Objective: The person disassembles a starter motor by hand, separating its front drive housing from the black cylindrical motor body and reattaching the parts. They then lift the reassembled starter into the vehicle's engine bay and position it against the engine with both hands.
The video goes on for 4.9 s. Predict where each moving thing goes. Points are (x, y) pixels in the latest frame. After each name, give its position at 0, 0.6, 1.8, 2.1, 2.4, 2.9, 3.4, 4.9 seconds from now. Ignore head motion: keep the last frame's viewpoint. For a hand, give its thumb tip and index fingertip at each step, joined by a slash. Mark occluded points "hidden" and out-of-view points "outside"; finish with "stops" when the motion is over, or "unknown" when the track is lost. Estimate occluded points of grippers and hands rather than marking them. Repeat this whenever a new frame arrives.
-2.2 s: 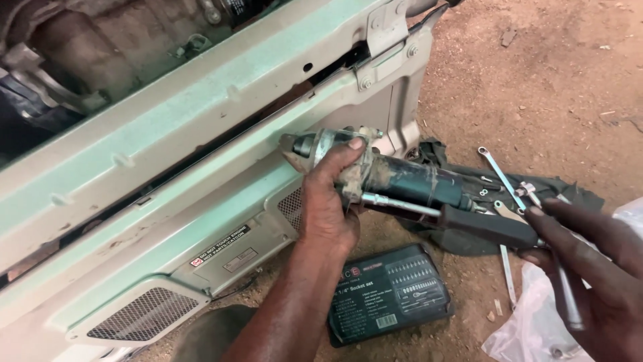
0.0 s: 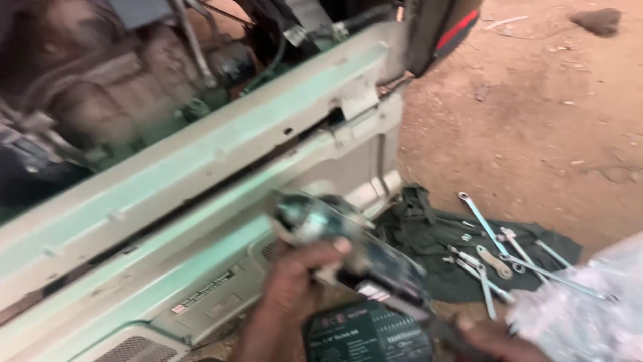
starter motor with black cylindrical body: (357, 253) (417, 270) (363, 268) (372, 276) (375, 276) (372, 268) (378, 274) (389, 335)
T-handle socket driver with black grip: (444, 332) (458, 225) (473, 285) (475, 293) (475, 291) (473, 280) (479, 269) (483, 345)
left hand: (348, 254)/(345, 211) (432, 267)/(380, 216) (365, 285)/(362, 227) (356, 293)/(370, 245) (365, 288)/(374, 246) (361, 297)/(368, 233) (374, 294)/(373, 236) (373, 336)/(380, 302)
right hand: outside/(613, 317) (486, 251)/(447, 244) (492, 314)/(506, 273) (487, 314)/(495, 280) (508, 298)/(522, 267) (552, 317)/(552, 253) (539, 294)/(541, 296) (511, 360)/(496, 333)

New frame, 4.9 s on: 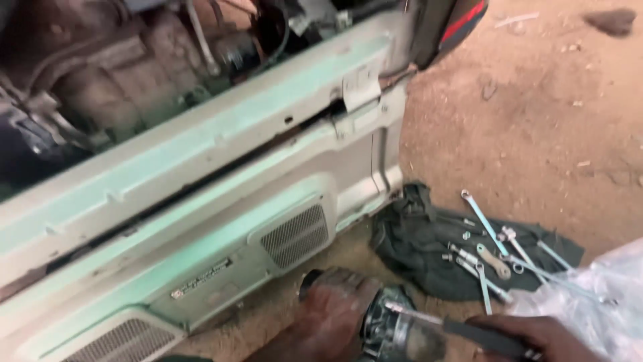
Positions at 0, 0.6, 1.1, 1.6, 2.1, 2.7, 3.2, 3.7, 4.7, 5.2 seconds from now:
starter motor with black cylindrical body: (374, 320) (371, 295) (374, 301) (371, 277) (375, 282) (381, 334) (390, 357) (380, 325) (191, 82) outside
T-handle socket driver with black grip: (467, 334) (467, 326) (464, 332) (461, 279) (463, 304) (482, 334) outside (476, 329) hidden hidden
left hand: (358, 321)/(366, 288) (362, 311)/(373, 266) (369, 304)/(373, 271) (362, 301)/(363, 250) (367, 310)/(369, 255) outside/(389, 318) outside/(383, 334) (366, 321)/(369, 287) outside (105, 89)/(115, 67)
right hand: (494, 348)/(480, 322) (506, 344)/(485, 308) (492, 341)/(485, 330) (550, 325)/(531, 259) (519, 300)/(525, 315) (523, 343)/(513, 308) (512, 329)/(537, 345) (497, 301)/(513, 317) (344, 67)/(280, 74) outside

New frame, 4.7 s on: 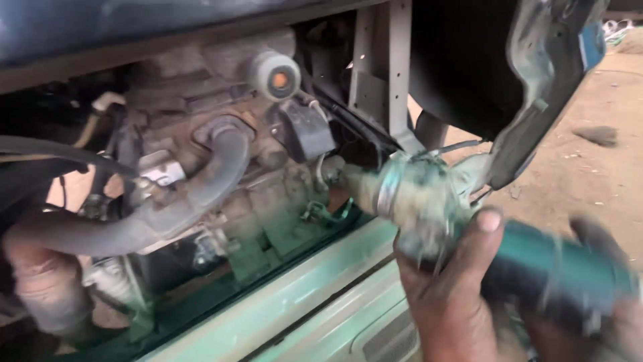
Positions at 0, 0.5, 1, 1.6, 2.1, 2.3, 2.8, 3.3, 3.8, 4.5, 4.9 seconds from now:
starter motor with black cylindrical body: (487, 246) (475, 154) (460, 154) (470, 129) (380, 157) (348, 170) (312, 184) (309, 184) (311, 198) (311, 200) (303, 193)
left hand: (514, 222)/(447, 191) (325, 219)/(325, 202) (341, 166)/(328, 170) (310, 186)/(296, 187) (308, 253)/(296, 252) (328, 251)/(322, 245) (295, 236)/(294, 233) (303, 221)/(300, 221) (315, 230)/(290, 207) (293, 177)/(277, 198) (283, 181)/(262, 199)
right hand: (571, 240)/(505, 232) (559, 110)/(518, 98) (526, 111)/(469, 143) (528, 77)/(533, 72) (394, 105)/(431, 89) (350, 126)/(388, 113) (342, 140)/(332, 138) (341, 138)/(329, 137) (317, 163)/(326, 172) (330, 180)/(329, 160) (343, 196)/(346, 185)

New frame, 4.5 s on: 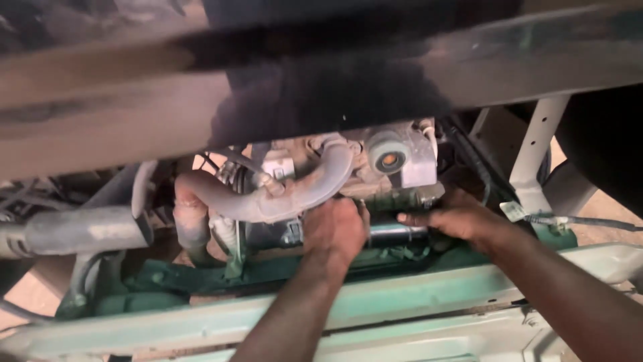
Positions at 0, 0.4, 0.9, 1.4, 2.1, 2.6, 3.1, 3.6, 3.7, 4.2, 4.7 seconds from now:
starter motor with black cylindrical body: (377, 231) (373, 223) (359, 221) (364, 217) (350, 223) (361, 211) (370, 216) (374, 223) (372, 221) (359, 224) (356, 222)
left hand: (367, 208)/(349, 219) (358, 208)/(337, 215) (362, 246)/(332, 255) (362, 231)/(335, 240) (349, 247)/(339, 246) (340, 237)/(338, 237) (368, 223)/(350, 250) (354, 216)/(342, 227) (347, 217)/(340, 230) (341, 216)/(331, 217) (335, 212)/(324, 220)
right hand: (399, 222)/(410, 199) (407, 239)/(417, 227) (397, 234)/(418, 198) (406, 242)/(412, 233) (411, 237)/(412, 219) (394, 231)/(394, 207) (406, 238)/(393, 207) (410, 246)/(403, 207) (408, 248)/(399, 211) (395, 247)/(384, 220) (397, 246)/(382, 214)

